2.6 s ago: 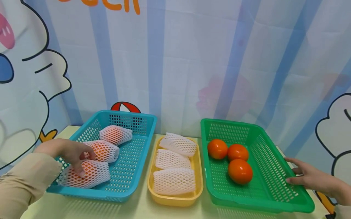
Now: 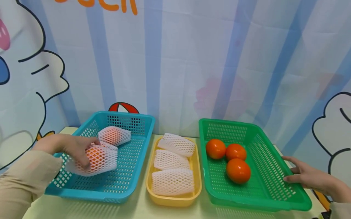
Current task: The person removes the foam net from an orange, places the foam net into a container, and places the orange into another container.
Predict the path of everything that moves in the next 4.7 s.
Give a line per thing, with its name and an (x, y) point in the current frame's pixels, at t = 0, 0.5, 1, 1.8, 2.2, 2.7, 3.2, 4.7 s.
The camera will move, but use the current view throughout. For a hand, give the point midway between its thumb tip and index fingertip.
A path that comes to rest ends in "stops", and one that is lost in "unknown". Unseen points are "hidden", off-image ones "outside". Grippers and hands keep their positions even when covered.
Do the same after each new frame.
orange: (93, 158) (97, 150) (103, 147) (111, 143) (114, 142) (117, 140) (121, 139) (137, 139)
white foam net: (96, 160) (101, 152) (106, 149) (115, 144) (118, 143) (121, 142) (125, 141) (141, 140)
left hand: (102, 154) (106, 147) (112, 142) (119, 139) (120, 139) (124, 138) (127, 136) (142, 136)
right hand: (274, 163) (275, 162) (274, 163) (274, 163) (274, 160) (275, 156) (271, 152) (252, 144)

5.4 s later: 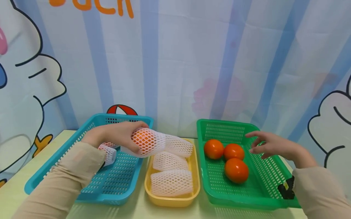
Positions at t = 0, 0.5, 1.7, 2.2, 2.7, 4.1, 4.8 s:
orange: hidden (149, 141) (160, 139) (162, 139) (168, 138) (179, 131) (184, 132)
white foam net: hidden (152, 142) (164, 140) (166, 140) (172, 139) (181, 131) (181, 131)

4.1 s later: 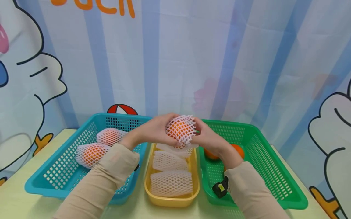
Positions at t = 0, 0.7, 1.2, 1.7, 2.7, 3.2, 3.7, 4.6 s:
orange: (179, 131) (184, 132) (189, 132) (199, 134) (211, 144) (217, 155) (217, 164) (217, 165)
white foam net: (182, 131) (181, 131) (179, 132) (176, 137) (170, 155) stops
left hand: (181, 129) (178, 130) (172, 132) (166, 137) (166, 145) (165, 140) (157, 138) (134, 139)
right hand: (184, 127) (188, 127) (191, 126) (196, 126) (207, 134) (208, 148) (207, 156) (208, 154)

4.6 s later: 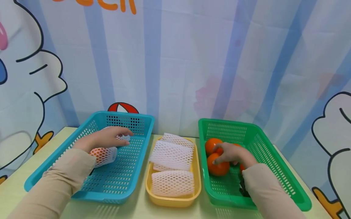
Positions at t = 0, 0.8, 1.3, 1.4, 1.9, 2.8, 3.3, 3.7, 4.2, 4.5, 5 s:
orange: (99, 155) (99, 155) (96, 154) (95, 154) (96, 154) (98, 154) (98, 153) (99, 153) (98, 150) (97, 150) (98, 147)
white foam net: (103, 155) (103, 155) (98, 155) (98, 155) (100, 155) (103, 154) (103, 154) (104, 153) (103, 151) (104, 150) (105, 148)
left hand: (135, 138) (117, 142) (109, 146) (108, 146) (106, 149) (106, 151) (106, 150) (107, 150) (106, 149) (106, 148) (107, 145)
right hand: (210, 153) (231, 146) (256, 148) (262, 150) (273, 157) (273, 163) stops

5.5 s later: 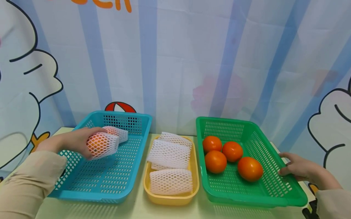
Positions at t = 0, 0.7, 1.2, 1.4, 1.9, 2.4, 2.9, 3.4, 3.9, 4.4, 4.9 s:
orange: (97, 145) (101, 142) (105, 140) (107, 140) (111, 139) (114, 138) (117, 138) (121, 137) (129, 135) (135, 135) (140, 135)
white foam net: (103, 145) (106, 142) (110, 140) (112, 140) (116, 139) (119, 138) (122, 137) (126, 137) (133, 136) (140, 136) (145, 136)
left hand: (107, 143) (110, 140) (114, 139) (116, 139) (120, 137) (123, 137) (125, 136) (128, 135) (136, 133) (141, 134) (145, 134)
right hand: (271, 160) (271, 159) (270, 160) (271, 159) (271, 159) (271, 156) (271, 150) (266, 146) (257, 142) (249, 139) (242, 136)

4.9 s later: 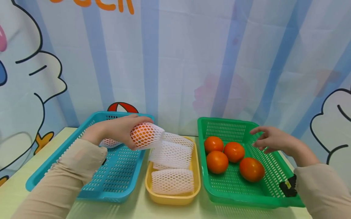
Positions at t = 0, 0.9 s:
orange: (142, 135) (153, 134)
white foam net: (146, 136) (157, 134)
left hand: (147, 134) (156, 133)
right hand: (244, 136) (229, 132)

